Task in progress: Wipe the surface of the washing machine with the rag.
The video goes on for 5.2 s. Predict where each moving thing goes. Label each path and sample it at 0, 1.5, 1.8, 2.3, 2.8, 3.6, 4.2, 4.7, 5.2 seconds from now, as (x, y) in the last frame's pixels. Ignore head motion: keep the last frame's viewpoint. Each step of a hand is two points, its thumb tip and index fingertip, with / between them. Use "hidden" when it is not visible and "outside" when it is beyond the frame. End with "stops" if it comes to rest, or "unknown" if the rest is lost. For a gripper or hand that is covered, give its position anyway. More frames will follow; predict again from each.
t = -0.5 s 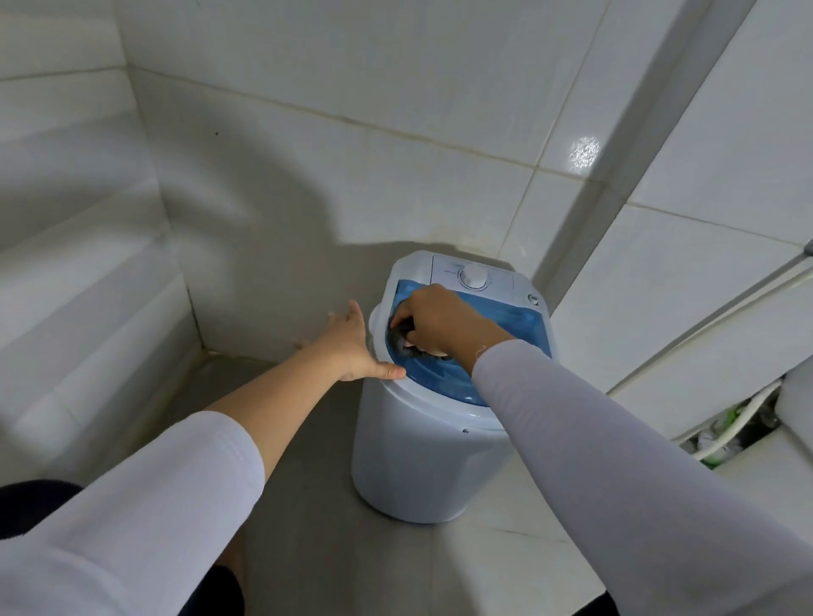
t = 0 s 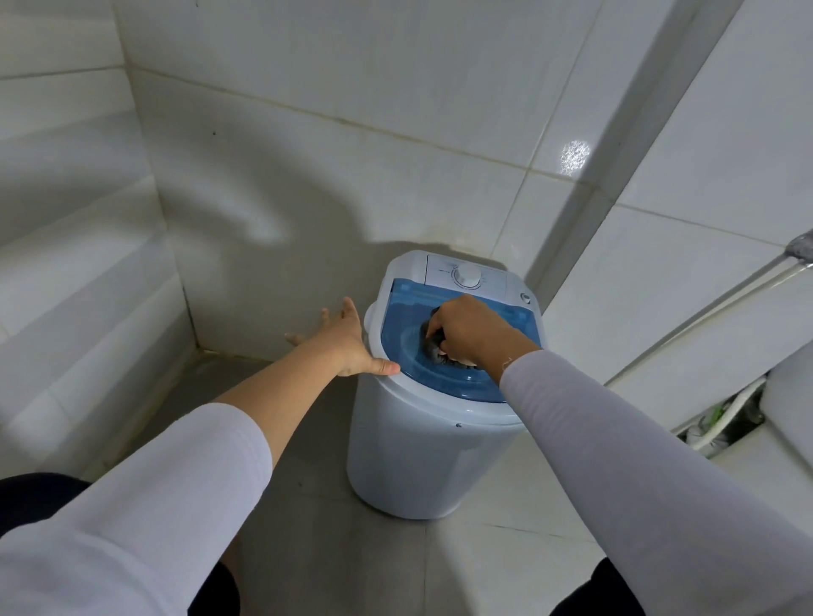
dark gray and red rag: (436, 345) (432, 353) (408, 366) (452, 387) (516, 400) (490, 335) (462, 347) stops
left hand: (398, 370)/(345, 297) (389, 328)/(334, 281) (392, 332)/(331, 276) (389, 330)/(333, 274) (389, 328)/(335, 271) (401, 343)/(342, 287) (405, 353)/(350, 290) stops
right hand: (441, 332)/(431, 330) (429, 331)/(418, 321) (399, 346)/(390, 337) (456, 368)/(437, 363) (518, 385)/(510, 377) (498, 338)/(485, 317) (444, 353)/(447, 348) (442, 350)/(444, 345) (461, 357)/(445, 353)

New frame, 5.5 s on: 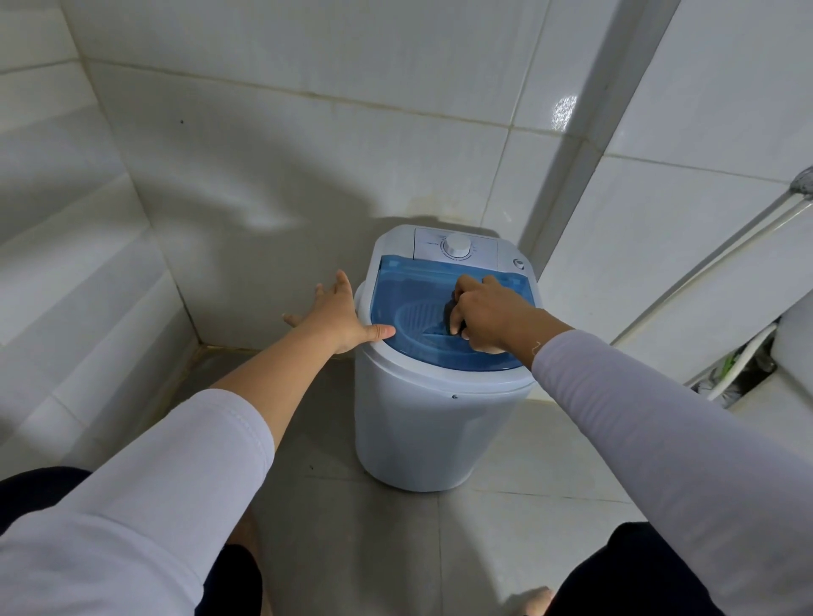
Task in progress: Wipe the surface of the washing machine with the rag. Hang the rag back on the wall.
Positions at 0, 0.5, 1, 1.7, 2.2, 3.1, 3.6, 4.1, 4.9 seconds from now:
dark gray and red rag: (453, 315) (479, 322) (526, 317) (448, 350) (452, 311) (313, 205) (221, 124) outside outside
left hand: (394, 329)/(338, 269) (395, 329)/(341, 269) (394, 329)/(341, 270) (397, 325)/(364, 270) (461, 280)/(442, 264) (314, 157)/(310, 149) (202, 56)/(206, 63) outside outside
right hand: (462, 330)/(446, 318) (486, 327)/(476, 319) (528, 293)/(518, 290) (446, 354)/(437, 339) (465, 240)/(461, 245) (321, 117)/(324, 132) (233, 75)/(225, 69) outside outside

